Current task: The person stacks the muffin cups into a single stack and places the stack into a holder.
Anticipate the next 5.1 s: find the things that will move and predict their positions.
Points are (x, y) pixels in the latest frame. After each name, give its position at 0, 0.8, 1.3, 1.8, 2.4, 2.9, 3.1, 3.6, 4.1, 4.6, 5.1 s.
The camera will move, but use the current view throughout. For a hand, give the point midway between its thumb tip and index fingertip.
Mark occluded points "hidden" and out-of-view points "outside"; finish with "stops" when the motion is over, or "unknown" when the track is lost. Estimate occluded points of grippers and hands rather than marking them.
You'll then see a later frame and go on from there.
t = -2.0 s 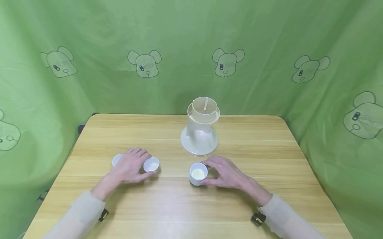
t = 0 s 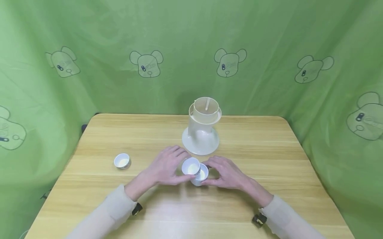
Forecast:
white muffin cup: (191, 167) (197, 169) (198, 171) stops
left hand: (202, 167) (208, 169) (209, 171) (210, 172) (210, 172) (209, 172) (209, 172) (209, 173) (209, 172) (204, 168) (186, 163)

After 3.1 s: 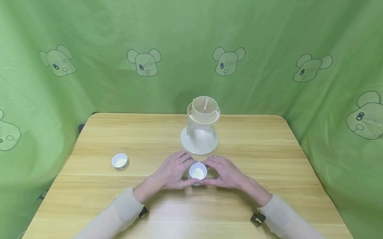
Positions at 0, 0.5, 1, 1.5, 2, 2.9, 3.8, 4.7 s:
left hand: (207, 171) (208, 172) (208, 172) (203, 167) (185, 163) (153, 156) (132, 158) (132, 161)

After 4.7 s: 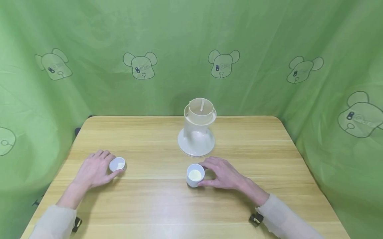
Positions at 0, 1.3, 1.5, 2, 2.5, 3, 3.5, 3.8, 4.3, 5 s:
white muffin cup: (117, 165) (143, 164) (148, 165) (160, 168) (169, 168) (178, 169) (186, 169) (192, 170) (195, 171) (194, 173)
left hand: (129, 164) (154, 163) (159, 164) (171, 167) (180, 168) (189, 168) (197, 170) (201, 170) (205, 171) (205, 173)

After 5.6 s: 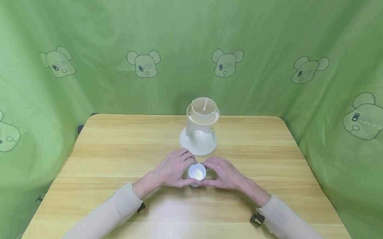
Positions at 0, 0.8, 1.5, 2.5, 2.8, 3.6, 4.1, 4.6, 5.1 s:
white muffin cup: (197, 173) (197, 173) (196, 173) (197, 173) (197, 173) (198, 164) (200, 157) (201, 147) (204, 133)
stack of white muffin cups: (197, 178) (197, 177) (196, 177) (197, 177) (197, 176) (198, 168) (200, 160) (201, 151) (204, 137)
left hand: (207, 173) (206, 174) (202, 176) (202, 176) (202, 176) (203, 166) (203, 160) (205, 151) (207, 138)
right hand: (208, 174) (208, 175) (209, 178) (210, 180) (210, 180) (210, 168) (213, 162) (214, 151) (217, 139)

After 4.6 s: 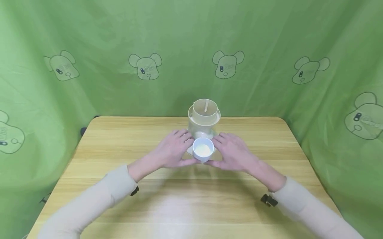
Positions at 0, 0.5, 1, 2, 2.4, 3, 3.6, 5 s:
white muffin cup: (203, 148) (205, 134) (207, 119) (207, 100) (207, 99) (206, 101) (207, 100) (205, 103)
stack of white muffin cups: (203, 152) (205, 138) (207, 123) (207, 104) (207, 103) (206, 105) stops
left hand: (206, 152) (208, 138) (208, 124) (208, 106) (208, 105) (207, 109) stops
right hand: (215, 152) (218, 140) (221, 127) (221, 108) (220, 108) (219, 110) (218, 109) (219, 112)

